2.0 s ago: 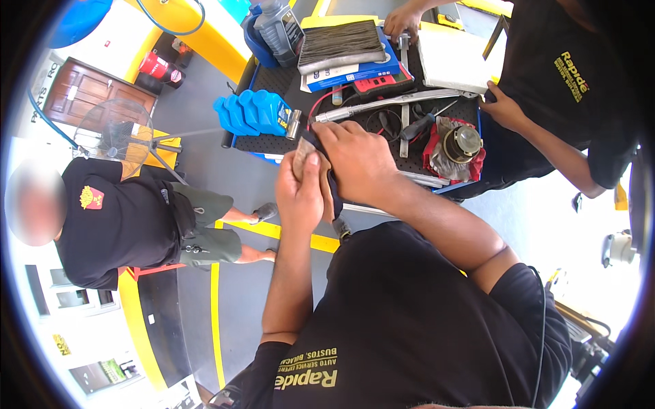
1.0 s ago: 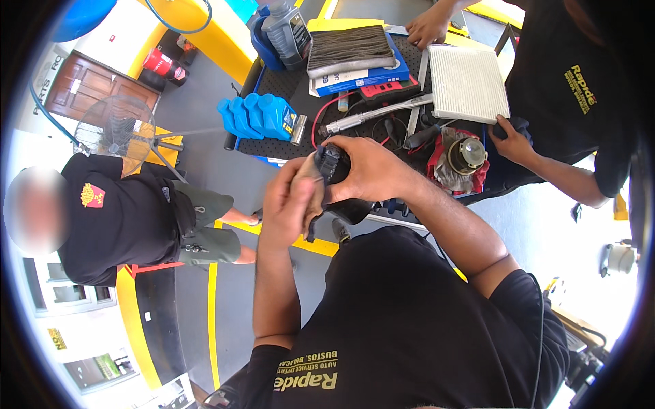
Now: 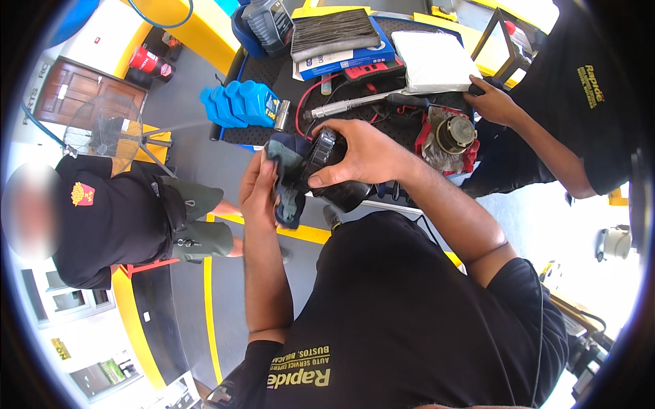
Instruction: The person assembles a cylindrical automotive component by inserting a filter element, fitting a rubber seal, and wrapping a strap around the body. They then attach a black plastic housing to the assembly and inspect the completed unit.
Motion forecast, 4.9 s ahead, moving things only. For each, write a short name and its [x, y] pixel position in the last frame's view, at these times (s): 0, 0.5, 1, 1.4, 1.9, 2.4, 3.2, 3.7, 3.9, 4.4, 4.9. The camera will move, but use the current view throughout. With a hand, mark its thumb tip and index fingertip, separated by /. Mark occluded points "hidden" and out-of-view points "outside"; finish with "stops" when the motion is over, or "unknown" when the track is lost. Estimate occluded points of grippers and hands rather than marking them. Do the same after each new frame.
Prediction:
black cylindrical filter housing: [336, 174] [341, 184] [342, 180] [333, 170] [338, 179] [338, 182] [343, 176] [344, 171] [335, 174] [322, 173] [318, 161]
tan and dark cleaning rag: [288, 178] [298, 178] [296, 177] [306, 173] [303, 176] [305, 178] [308, 173] [302, 166] [286, 179] [290, 154] [277, 142]
left hand: [278, 160]/[286, 142] [299, 175]/[298, 157] [299, 170]/[299, 148] [307, 154]/[305, 160] [301, 162]/[307, 161] [304, 163]/[306, 156] [307, 162]/[309, 155] [304, 162]/[304, 152] [294, 174]/[299, 150] [269, 141]/[276, 155] [263, 154]/[281, 132]
right hand: [314, 185]/[324, 147] [314, 159]/[309, 161] [319, 157]/[308, 150] [314, 177]/[315, 125] [317, 178]/[316, 145] [316, 167]/[311, 152] [319, 148]/[310, 145] [318, 135]/[310, 153] [321, 132]/[304, 159] [309, 149]/[308, 142] [322, 198]/[316, 118]

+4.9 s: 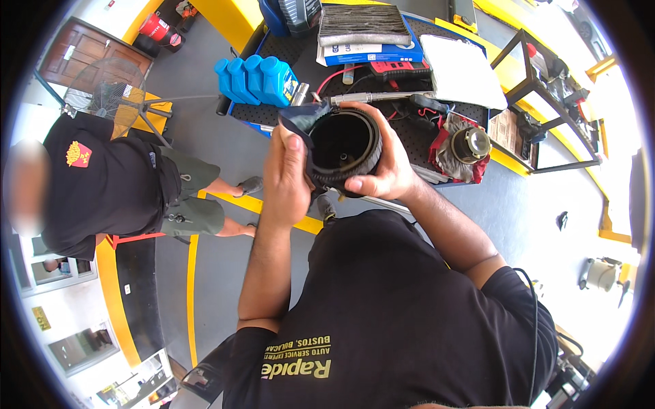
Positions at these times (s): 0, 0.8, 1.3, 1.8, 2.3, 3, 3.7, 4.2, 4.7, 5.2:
black cylindrical filter housing: [343, 148] [412, 121] [526, 181] [389, 187] [209, 315] [179, 348] [162, 337] [189, 310] [298, 237] [341, 135]
tan and dark cleaning rag: [300, 123] [304, 173] [341, 65] [410, 100] stops
teal cardboard filter box: hidden hidden hidden hidden hidden hidden [130, 284] [193, 274] [354, 202] [395, 115]
left hand: [288, 133]/[307, 113] [275, 171]/[286, 172] [363, 96]/[347, 72] [377, 238]/[355, 162] [222, 326]/[199, 310] [181, 351]/[179, 352] [167, 343]/[158, 332] [187, 325]/[183, 300] [281, 259]/[292, 217] [322, 146]/[337, 119]
right hand: [344, 187]/[345, 104] [440, 126]/[422, 86] [563, 200]/[541, 147] [416, 208]/[398, 142] [175, 284]/[178, 282] [130, 295]/[137, 293] [126, 284]/[132, 277] [188, 275]/[197, 257] [352, 227]/[387, 171] [401, 139]/[411, 87]

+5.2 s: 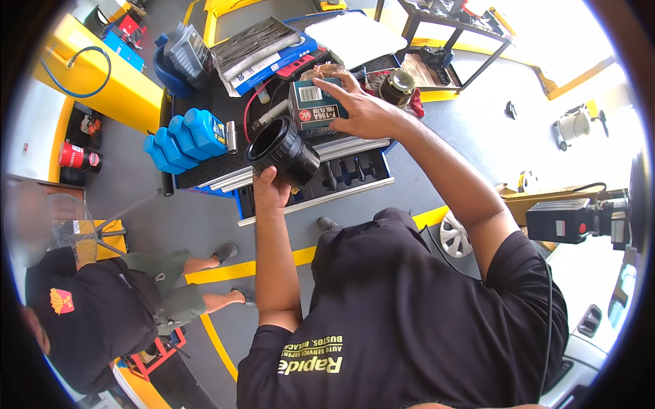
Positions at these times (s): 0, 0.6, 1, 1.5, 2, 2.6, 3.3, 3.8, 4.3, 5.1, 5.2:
black cylindrical filter housing: [283, 152] [291, 168] [300, 165] [304, 159] [302, 163] [302, 169] [298, 171] [296, 164] [297, 167] [299, 160] [298, 160]
teal cardboard filter box: [318, 106] [312, 116] [311, 112] [314, 108] [316, 102] [313, 108] [314, 103] [311, 107] [310, 104] [293, 96] [287, 97]
left hand: [271, 170]/[271, 141] [286, 188]/[279, 158] [304, 186]/[285, 159] [314, 180]/[287, 156] [311, 186]/[287, 159] [302, 189]/[285, 165] [301, 190]/[281, 168] [298, 181]/[278, 158] [299, 186]/[278, 164] [317, 177]/[278, 151] [319, 176]/[279, 149]
right hand: [336, 124]/[318, 74] [338, 129]/[297, 97] [335, 119]/[301, 97] [319, 108]/[305, 90] [307, 68]/[296, 62] [304, 70]/[304, 75] [333, 111]/[316, 65] [356, 97]/[346, 72] [355, 99]/[348, 80] [316, 104]/[296, 84] [306, 107]/[287, 88]

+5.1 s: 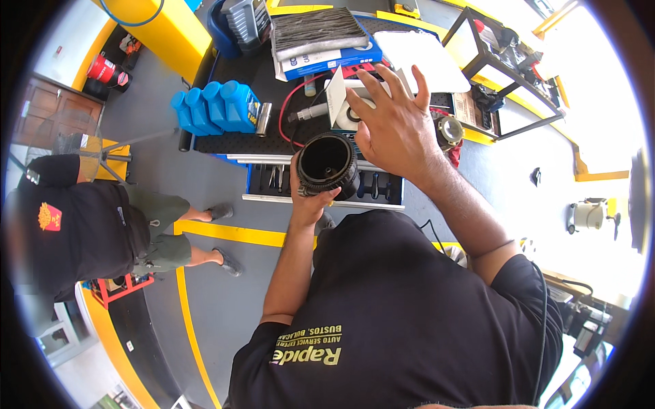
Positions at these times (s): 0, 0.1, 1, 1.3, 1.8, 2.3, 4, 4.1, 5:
black cylindrical filter housing: [327, 166] [327, 166] [337, 174] [338, 181] [335, 181] [331, 171] [305, 159] [305, 159] [310, 164]
teal cardboard filter box: [346, 105] [338, 104] [358, 117] [366, 98] [359, 118] [354, 113] [373, 102] stops
cream filter element: [350, 115] [350, 115] [350, 115] [350, 115] [354, 129] [353, 123] [375, 139] [375, 139] [360, 139]
left hand: [339, 190]/[310, 148] [342, 190]/[312, 147] [348, 207]/[322, 152] [346, 215]/[322, 157] [347, 212]/[318, 158] [330, 213]/[318, 126] [285, 179]/[299, 131] [284, 179]/[299, 129] [289, 192]/[301, 132]
right hand: [366, 123]/[354, 95] [355, 122]/[343, 96] [356, 95]/[330, 89] [410, 132]/[416, 73] [372, 162]/[387, 94] [368, 155]/[382, 87] [442, 158]/[441, 104] [458, 155]/[458, 111] [373, 152]/[368, 139]

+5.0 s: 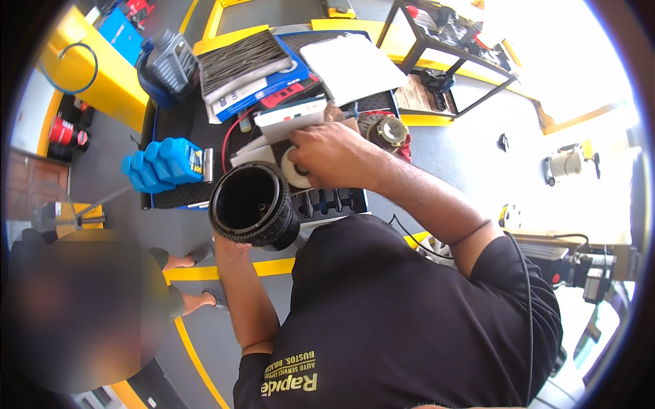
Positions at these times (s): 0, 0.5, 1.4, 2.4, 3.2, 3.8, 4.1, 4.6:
black cylindrical filter housing: [255, 204] [258, 200] [280, 182] [284, 187] [282, 197] [286, 188] [295, 188] [302, 166]
cream filter element: [298, 168] [312, 150] [350, 116] [272, 172] [276, 168] [282, 167] [302, 170] [292, 176]
left hand: [240, 238]/[242, 174] [246, 232]/[250, 174] [281, 221]/[261, 154] [296, 219]/[271, 146] [292, 233]/[269, 151] [297, 224]/[264, 154] [312, 228]/[280, 156] [322, 201]/[282, 138]
right hand: [316, 176]/[308, 163] [336, 157]/[325, 133] [394, 97]/[359, 76] [292, 158]/[280, 134] [297, 150]/[278, 108] [459, 234]/[443, 242] [361, 166]/[329, 140] [328, 156]/[300, 143]

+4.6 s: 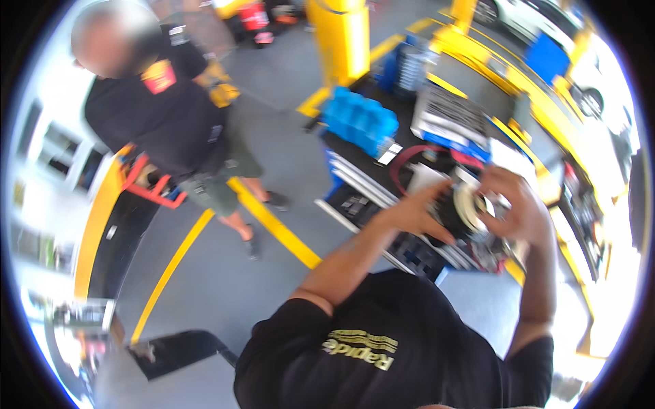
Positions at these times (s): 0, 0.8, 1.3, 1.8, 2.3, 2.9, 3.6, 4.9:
black cylindrical filter housing: [454, 211] [462, 215] [460, 203] [460, 196] [460, 198] [456, 196] [456, 200] [457, 206]
cream filter element: [470, 206] [516, 212] [518, 269] [506, 277] [507, 272] [506, 272] [514, 276] [475, 195]
left hand: [448, 241]/[456, 184] [449, 246]/[464, 189] [456, 224]/[464, 182] [461, 210]/[467, 176] [462, 219]/[476, 177] [456, 205]/[461, 175] [449, 221]/[459, 178] [453, 231]/[463, 176]
right hand: [488, 214]/[482, 194] [538, 219]/[538, 193] [531, 275]/[536, 261] [518, 279]/[522, 268] [521, 278]/[525, 270] [515, 275]/[519, 266] [529, 281]/[532, 265] [480, 199]/[479, 179]

